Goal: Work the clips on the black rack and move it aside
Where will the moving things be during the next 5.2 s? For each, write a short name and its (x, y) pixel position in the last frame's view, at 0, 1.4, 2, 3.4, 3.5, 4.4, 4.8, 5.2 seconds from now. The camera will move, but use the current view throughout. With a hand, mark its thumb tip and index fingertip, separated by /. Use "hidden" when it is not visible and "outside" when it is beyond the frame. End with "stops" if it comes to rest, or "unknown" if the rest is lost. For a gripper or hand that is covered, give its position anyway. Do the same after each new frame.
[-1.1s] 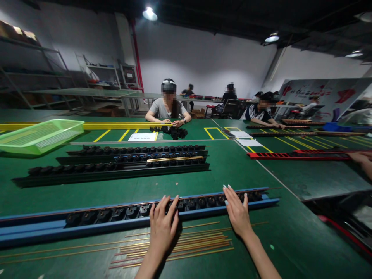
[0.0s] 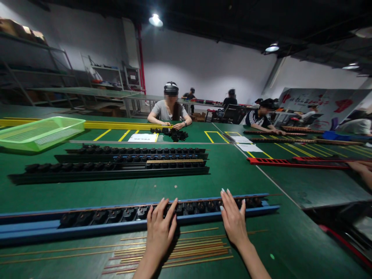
left hand: (170, 216)/(177, 201) (169, 216)/(176, 201) (170, 216)/(176, 201) (168, 216)/(176, 201) (168, 216)/(176, 201) (169, 217)/(177, 201) (178, 222)/(184, 203) (178, 220)/(180, 202)
right hand: (224, 209)/(222, 194) (214, 212)/(211, 196) (212, 212)/(209, 196) (194, 216)/(194, 199) (194, 216)/(194, 199) (182, 217)/(181, 200) stops

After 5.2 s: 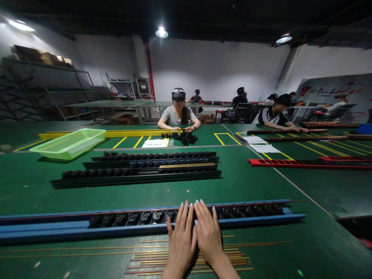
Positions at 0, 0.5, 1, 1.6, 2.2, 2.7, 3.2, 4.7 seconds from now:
left hand: (192, 225)/(193, 207) (190, 224)/(190, 206) (185, 223)/(187, 206) (179, 222)/(182, 206) (175, 221)/(177, 205) (173, 220)/(175, 205) (169, 218)/(170, 204) (162, 216)/(163, 202)

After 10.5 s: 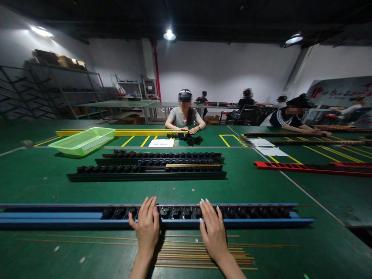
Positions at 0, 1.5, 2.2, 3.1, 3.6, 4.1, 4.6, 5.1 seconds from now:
left hand: (155, 210)/(157, 198) (148, 211)/(150, 199) (140, 213)/(142, 199) (136, 211)/(140, 199) (129, 212)/(131, 199) (119, 213)/(120, 199) (115, 212)/(114, 199) (109, 212)/(105, 199)

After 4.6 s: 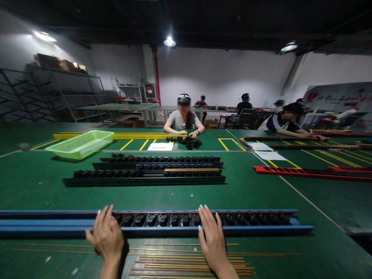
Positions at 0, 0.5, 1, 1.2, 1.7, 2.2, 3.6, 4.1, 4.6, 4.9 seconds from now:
left hand: (111, 219)/(111, 205) (105, 219)/(101, 205) (110, 217)/(112, 204) (112, 216)/(112, 203) (120, 216)/(119, 203) (123, 215)/(123, 202) (136, 215)/(137, 201) (140, 213)/(136, 199) (146, 214)/(146, 199) (151, 216)/(153, 201)

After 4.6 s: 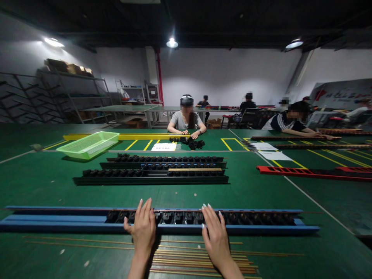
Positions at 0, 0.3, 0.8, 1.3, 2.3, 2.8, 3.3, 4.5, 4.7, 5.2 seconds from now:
left hand: (152, 212)/(152, 198) (157, 214)/(158, 199) (159, 213)/(158, 198) (165, 214)/(165, 200) (173, 218)/(173, 203) (175, 218)/(176, 202) (181, 222)/(183, 206) (194, 225)/(198, 209) stops

